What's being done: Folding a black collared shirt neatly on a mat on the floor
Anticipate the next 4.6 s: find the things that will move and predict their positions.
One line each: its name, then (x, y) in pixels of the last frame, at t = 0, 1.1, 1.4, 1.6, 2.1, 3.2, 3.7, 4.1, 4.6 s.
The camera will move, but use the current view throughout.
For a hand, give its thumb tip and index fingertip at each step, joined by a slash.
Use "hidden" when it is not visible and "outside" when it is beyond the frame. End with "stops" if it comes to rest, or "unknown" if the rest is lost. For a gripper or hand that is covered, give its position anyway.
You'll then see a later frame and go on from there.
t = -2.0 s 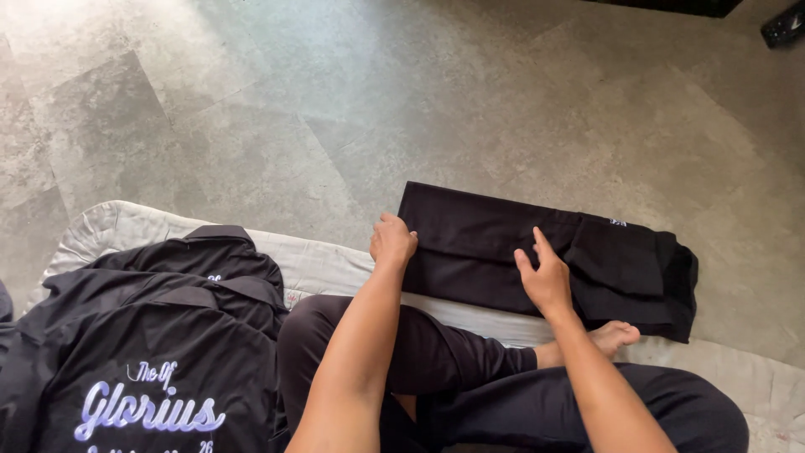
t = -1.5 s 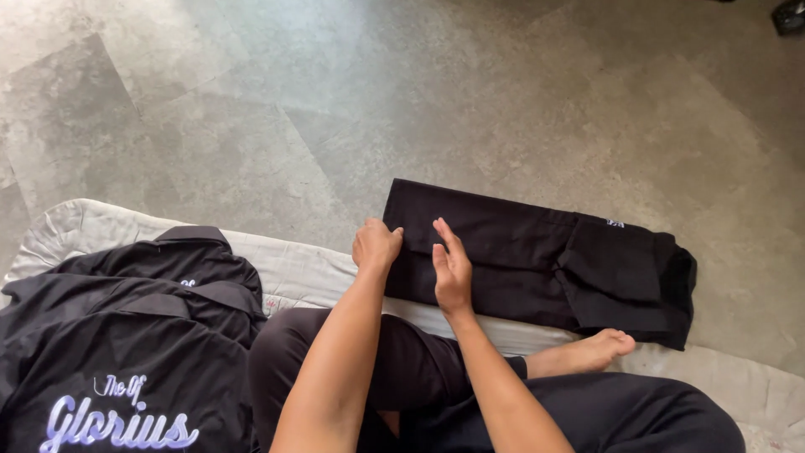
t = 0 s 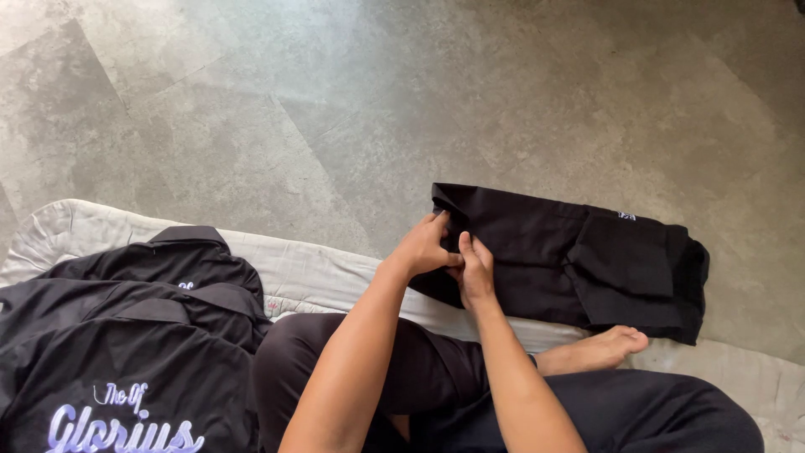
left hand: (465, 261)/(449, 214) (451, 215)/(454, 196) (448, 245)/(436, 233) (458, 285)/(445, 249) (438, 259)/(432, 247) (451, 235)/(432, 231) (446, 239)/(436, 234) (430, 237)/(422, 229) (426, 241)/(404, 213)
right hand: (463, 233)/(450, 236) (458, 242)/(475, 223) (456, 242)/(474, 224) (459, 243)/(473, 225) (459, 243)/(480, 224) (462, 265)/(474, 230) (448, 267)/(495, 221) (458, 256)/(455, 236) (445, 260)/(450, 234)

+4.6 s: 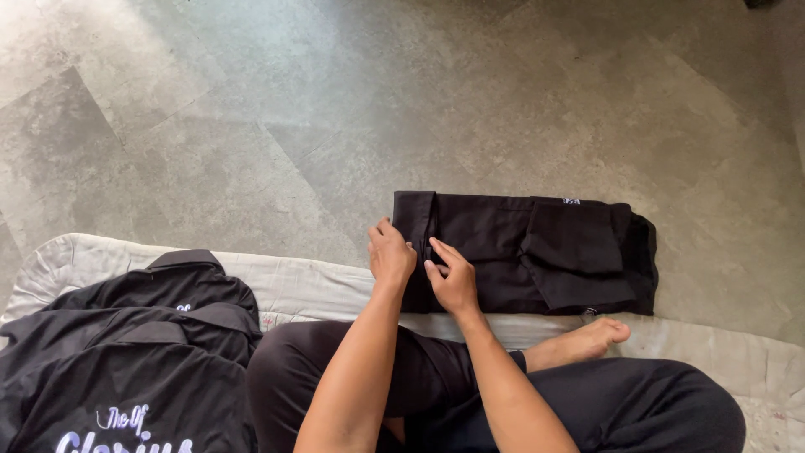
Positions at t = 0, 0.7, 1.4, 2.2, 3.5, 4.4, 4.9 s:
black collared shirt with chest patches: (525, 254) (526, 254) (544, 253) (506, 250) (489, 243) (478, 238) (481, 235)
left hand: (408, 246)/(385, 222) (415, 239)/(400, 226) (451, 220)/(446, 219) (409, 231)/(410, 232) (423, 222)/(423, 219) (431, 205)/(429, 220) (431, 210)/(422, 220)
right hand: (426, 263)/(430, 238) (428, 258)/(430, 241) (467, 240)/(474, 234) (442, 244)/(445, 238) (516, 239)/(525, 232) (523, 237)/(529, 228) (533, 233)/(538, 221)

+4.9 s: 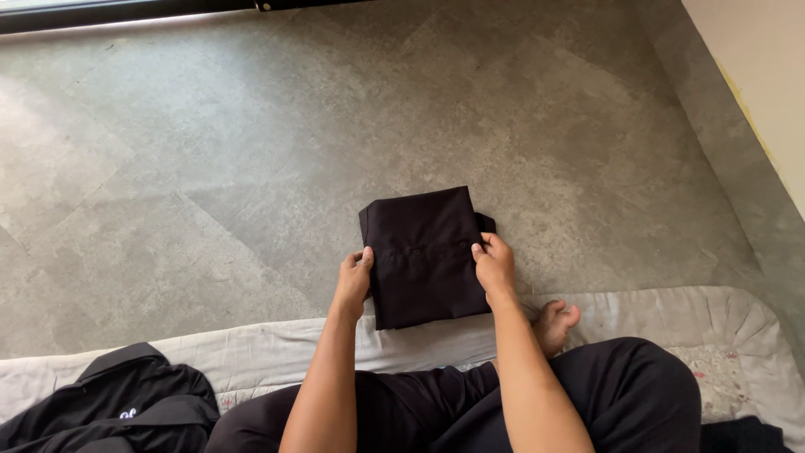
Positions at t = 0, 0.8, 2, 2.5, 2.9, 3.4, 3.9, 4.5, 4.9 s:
black collared shirt with chest patches: (425, 257) (429, 258) (422, 255) (425, 255) (424, 256) (429, 259) (427, 250) (417, 249) (408, 245)
left hand: (370, 245)/(366, 254) (386, 253)/(370, 251) (425, 278)/(392, 243) (420, 248)/(391, 213) (416, 253)/(390, 215) (424, 289)/(401, 250) (423, 282)/(400, 244) (456, 333)/(444, 271) (447, 321)/(428, 259)
right hand: (473, 244)/(475, 231) (485, 244)/(488, 232) (421, 284)/(425, 247) (405, 293)/(425, 248) (405, 292)/(425, 249) (416, 294)/(430, 250) (437, 279)/(442, 242) (468, 276)/(486, 265) (450, 287)/(478, 269)

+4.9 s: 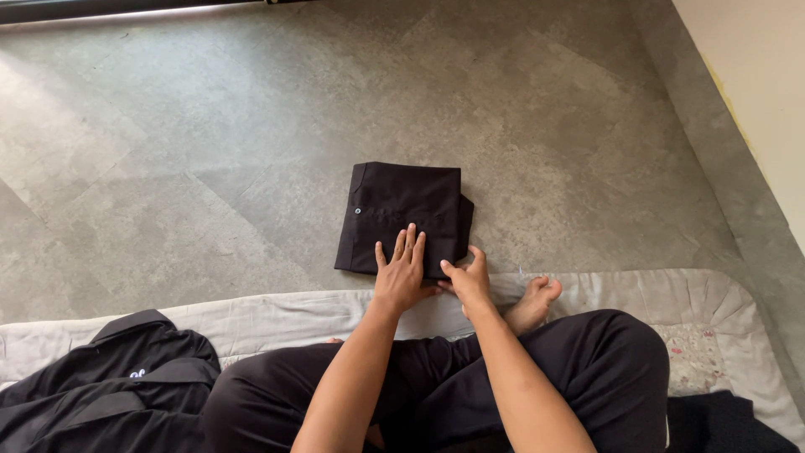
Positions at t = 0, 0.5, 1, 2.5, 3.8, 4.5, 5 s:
black collared shirt with chest patches: (402, 221) (401, 215) (418, 230) (421, 267) stops
left hand: (438, 293)/(421, 235) (414, 256)/(420, 229) (377, 222)/(388, 223) (361, 232)/(358, 235) (361, 222)/(362, 225) (464, 213)/(461, 194) (466, 206)/(454, 202)
right hand: (441, 262)/(469, 247) (461, 239)/(463, 234) (478, 243)/(480, 214) (466, 222)/(470, 221) (464, 213)/(473, 199) (471, 241)/(479, 239) (476, 247)/(479, 246)

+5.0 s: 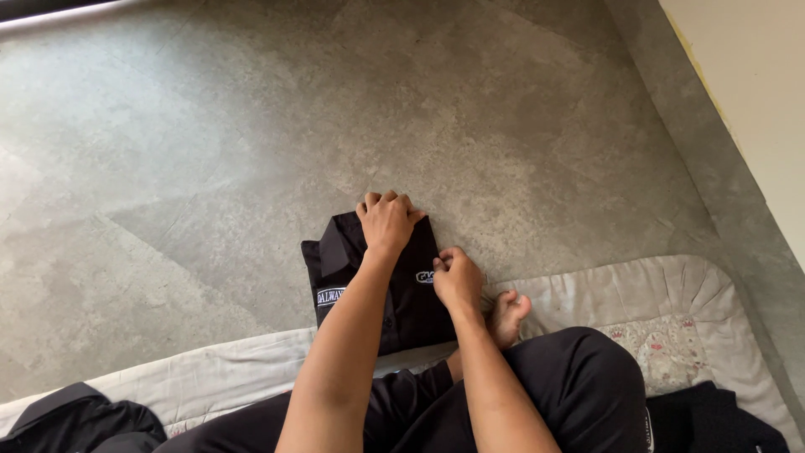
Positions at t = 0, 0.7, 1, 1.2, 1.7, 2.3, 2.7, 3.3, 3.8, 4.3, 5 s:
black collared shirt with chest patches: (377, 284) (377, 283) (377, 281) (380, 281) (380, 281) (374, 270) (378, 267) stops
left hand: (420, 216)/(407, 212) (353, 270)/(315, 250) (362, 277)/(319, 248) (367, 280)/(316, 249) (337, 281)/(315, 280) (360, 279)/(338, 268) (374, 288)/(329, 265) (373, 267)/(335, 233) (372, 265)/(334, 235) (372, 261)/(337, 232) (369, 259)/(333, 224)
right hand: (436, 261)/(440, 257) (377, 257)/(390, 221) (380, 258)/(404, 223) (384, 253)/(411, 222) (393, 274)/(412, 243) (379, 267)/(401, 238) (379, 276)/(400, 238) (395, 247)/(400, 217) (414, 235)/(428, 207) (393, 259)/(407, 230) (397, 251)/(413, 220)

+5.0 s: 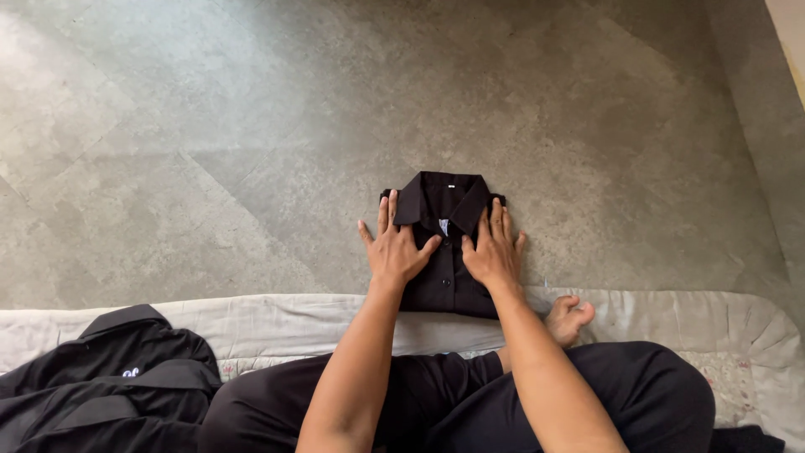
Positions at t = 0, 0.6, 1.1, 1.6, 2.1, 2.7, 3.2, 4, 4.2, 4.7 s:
left hand: (440, 239)/(408, 200) (372, 243)/(359, 230) (392, 244)/(379, 245) (389, 246)/(381, 240) (400, 247)/(387, 248) (397, 237)/(384, 243) (395, 227)/(385, 234) (389, 233)/(383, 242) (386, 241)/(385, 243) (385, 243)/(387, 231)
right hand: (464, 237)/(482, 210) (513, 241)/(530, 229) (496, 243)/(513, 236) (493, 238)/(502, 237) (503, 236)/(502, 241) (507, 231)/(502, 238) (504, 220)/(501, 232) (499, 229)/(499, 243) (498, 236)/(503, 237) (504, 234)/(508, 230)

